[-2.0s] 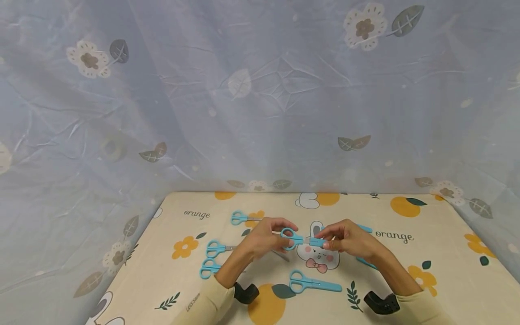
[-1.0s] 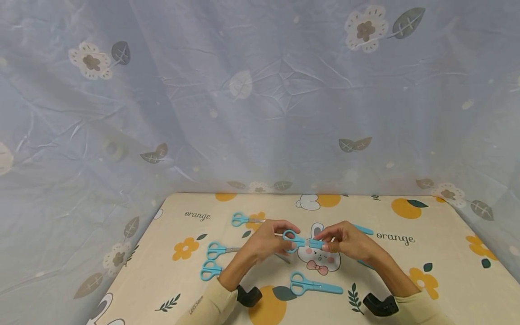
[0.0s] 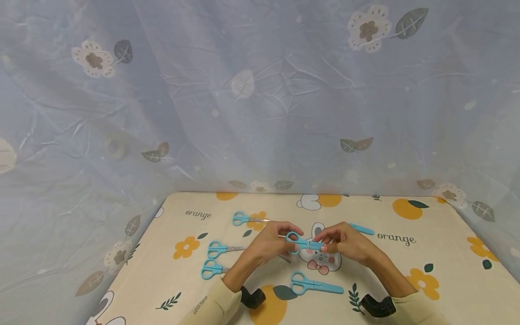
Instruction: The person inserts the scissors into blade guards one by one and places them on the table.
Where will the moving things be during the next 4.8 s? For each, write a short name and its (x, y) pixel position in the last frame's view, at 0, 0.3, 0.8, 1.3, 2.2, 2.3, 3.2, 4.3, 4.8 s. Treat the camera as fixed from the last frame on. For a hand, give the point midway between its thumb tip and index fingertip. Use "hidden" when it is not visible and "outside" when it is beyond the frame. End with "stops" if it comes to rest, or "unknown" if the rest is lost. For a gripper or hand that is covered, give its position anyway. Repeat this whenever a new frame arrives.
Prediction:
light blue scissors: (305, 244) (304, 244) (306, 243) (306, 244) (306, 247) (306, 248) (308, 251) (310, 264) (310, 265)
light blue blade guard: (320, 246) (320, 245) (321, 246) (321, 245) (320, 250) (320, 251) (324, 254) (326, 268) (327, 268)
left hand: (300, 242) (300, 241) (302, 241) (302, 241) (303, 247) (303, 247) (304, 247) (299, 257) (298, 254)
right hand: (316, 244) (316, 243) (317, 242) (316, 243) (316, 248) (316, 249) (321, 251) (327, 267) (326, 266)

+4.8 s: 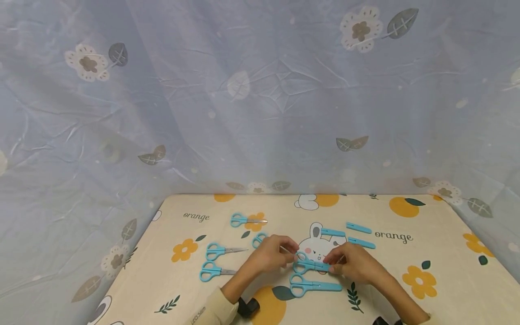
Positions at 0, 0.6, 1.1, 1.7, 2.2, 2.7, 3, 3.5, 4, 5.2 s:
light blue scissors: (260, 241) (260, 241) (260, 241) (260, 241) (260, 241) (260, 241) (260, 241) (260, 241) (280, 258) (279, 258)
left hand: (296, 254) (293, 251) (284, 246) (274, 240) (268, 238) (266, 234) (266, 234) (266, 235) (265, 239) (262, 241)
right hand: (325, 265) (330, 261) (338, 253) (346, 247) (353, 243) (355, 242) (355, 243) (358, 248) (357, 260) (356, 260)

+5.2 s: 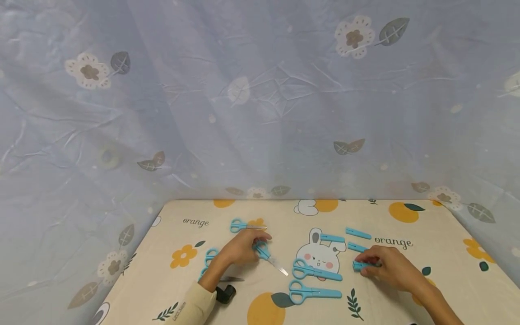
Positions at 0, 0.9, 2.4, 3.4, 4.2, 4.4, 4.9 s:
light blue scissors: (267, 255) (265, 257) (265, 253) (269, 243) (275, 241) (276, 239) (279, 239)
light blue blade guard: (365, 267) (364, 260) (361, 254) (351, 252) (344, 249) (343, 249) (340, 248)
left hand: (260, 246) (260, 250) (260, 244) (263, 236) (268, 235) (270, 234) (273, 233)
right hand: (356, 266) (355, 259) (354, 252) (346, 250) (340, 247) (338, 247) (335, 246)

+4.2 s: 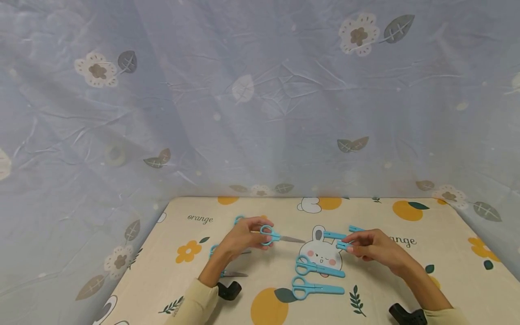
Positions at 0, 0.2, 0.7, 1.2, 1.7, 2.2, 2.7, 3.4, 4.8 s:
light blue scissors: (278, 237) (280, 236) (282, 236) (285, 236) (288, 235) (291, 234) (292, 234) (294, 235) (302, 236)
light blue blade guard: (347, 246) (345, 246) (343, 246) (339, 245) (334, 242) (332, 242) stops
left hand: (271, 232) (273, 231) (276, 230) (278, 230) (281, 230) (284, 229) (286, 229) (288, 230) (296, 232)
right hand: (343, 245) (341, 244) (338, 244) (335, 242) (330, 240) (328, 240) (327, 240) (327, 240) (323, 240)

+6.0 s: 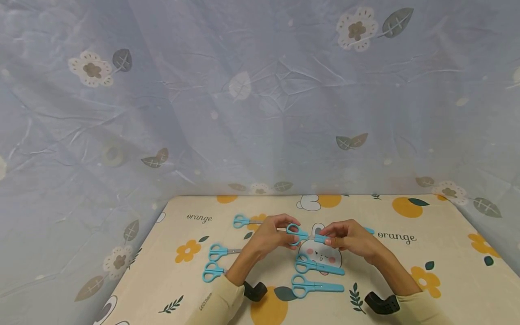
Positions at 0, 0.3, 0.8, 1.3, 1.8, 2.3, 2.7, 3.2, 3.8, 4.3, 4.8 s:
light blue scissors: (304, 236) (304, 236) (306, 237) (306, 239) (308, 242) (307, 241) (307, 240) (305, 242) (303, 243) (301, 245) (298, 246)
light blue blade guard: (325, 239) (325, 239) (325, 241) (324, 242) (322, 244) (321, 243) (321, 243) (319, 245) (318, 246) (317, 249) (315, 250)

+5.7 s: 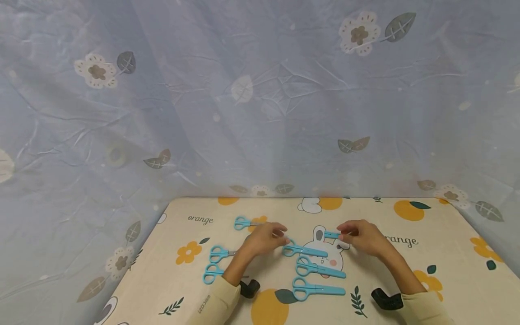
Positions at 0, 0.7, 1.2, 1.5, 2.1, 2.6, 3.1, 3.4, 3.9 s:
left hand: (287, 235) (276, 227) (265, 224) (257, 226) (237, 232) (228, 239) (224, 246) (225, 250) (225, 253)
right hand: (337, 233) (345, 230) (360, 233) (362, 236) (362, 240) (361, 241) stops

